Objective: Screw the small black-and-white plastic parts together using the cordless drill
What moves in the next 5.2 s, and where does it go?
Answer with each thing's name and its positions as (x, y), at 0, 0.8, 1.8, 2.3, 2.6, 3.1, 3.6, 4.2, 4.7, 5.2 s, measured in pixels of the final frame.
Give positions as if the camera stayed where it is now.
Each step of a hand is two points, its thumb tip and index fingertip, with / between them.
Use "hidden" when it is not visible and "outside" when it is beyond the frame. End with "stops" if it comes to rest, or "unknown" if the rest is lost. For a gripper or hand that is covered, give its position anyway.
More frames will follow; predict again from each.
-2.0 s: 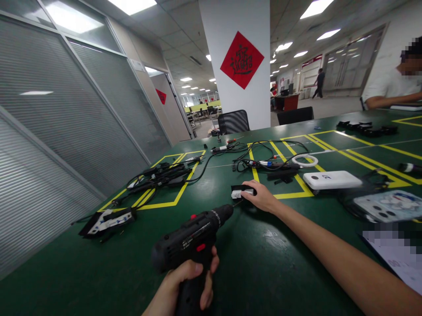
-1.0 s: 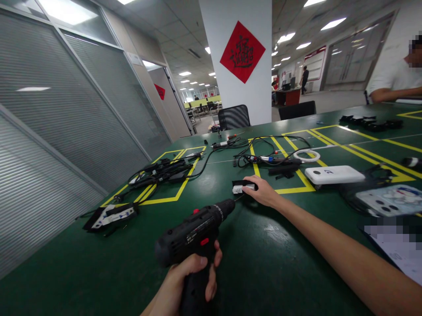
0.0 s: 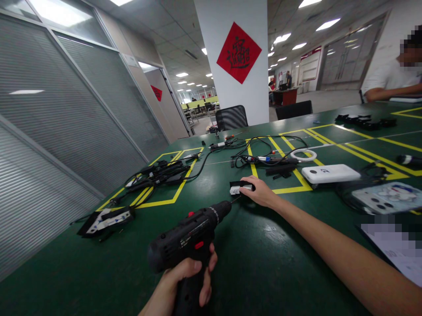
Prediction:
black cordless drill: (189, 241) (192, 241) (193, 240) (204, 223) (199, 226) stops
left hand: (202, 259)/(215, 250) (204, 258)/(215, 249) (206, 257)/(217, 249) (215, 238)/(224, 233) (211, 242)/(220, 237) stops

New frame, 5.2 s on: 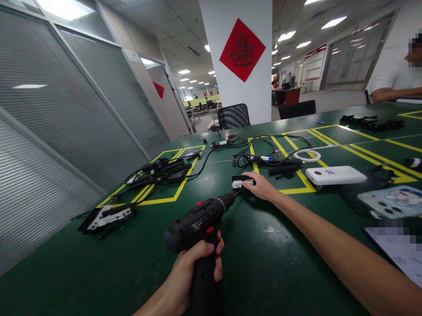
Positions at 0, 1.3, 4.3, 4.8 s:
black cordless drill: (200, 226) (200, 229) (265, 296) (265, 296)

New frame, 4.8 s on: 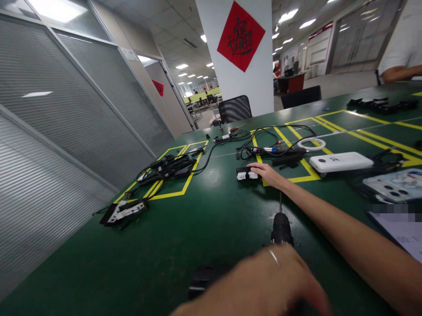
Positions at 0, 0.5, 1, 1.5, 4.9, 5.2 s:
small black plastic clip: (247, 174) (250, 164) (252, 152) hidden (262, 175) (262, 183)
left hand: (275, 277)/(284, 265) (250, 186)/(251, 171) (245, 178)/(244, 165) (248, 179)/(245, 164) unknown
right hand: (252, 169)/(247, 167) (253, 166)/(247, 166) (255, 149)/(249, 152) (252, 156)/(252, 162) (261, 174)/(252, 168) (260, 180)/(251, 174)

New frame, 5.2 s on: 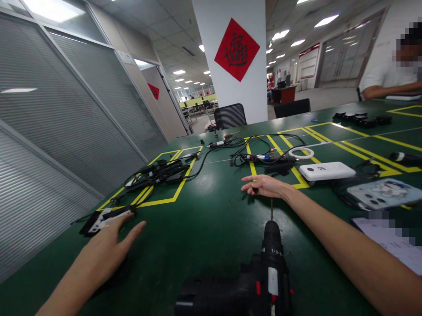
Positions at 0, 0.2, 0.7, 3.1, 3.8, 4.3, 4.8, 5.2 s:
black-and-white plastic part: hidden (95, 271) (95, 271) hidden hidden (191, 206) (238, 180) (239, 178)
right hand: (252, 188)/(244, 181) (250, 195)/(239, 188) (251, 197)/(241, 187) (251, 194)/(240, 182) (250, 193)/(240, 182) (248, 181)/(244, 175) (243, 184)/(242, 175) (243, 182)/(243, 176)

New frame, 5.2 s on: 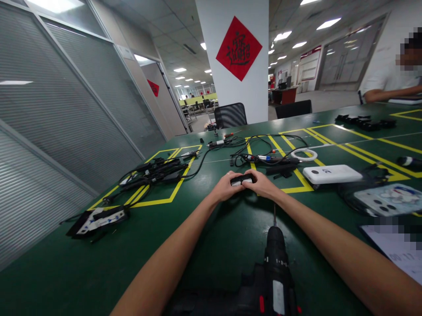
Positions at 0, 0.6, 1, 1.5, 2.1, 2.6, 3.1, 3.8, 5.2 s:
black cordless drill: (266, 294) (266, 294) (266, 294) (168, 241) (188, 235) (192, 232) (195, 232) stops
left hand: (244, 184)/(245, 177) (238, 223)/(240, 198) (244, 304)/(253, 270) (185, 279)/(196, 235) (199, 261)/(214, 243) (205, 252)/(217, 237) (209, 252)/(221, 236) (212, 249)/(222, 236) (211, 249)/(221, 235)

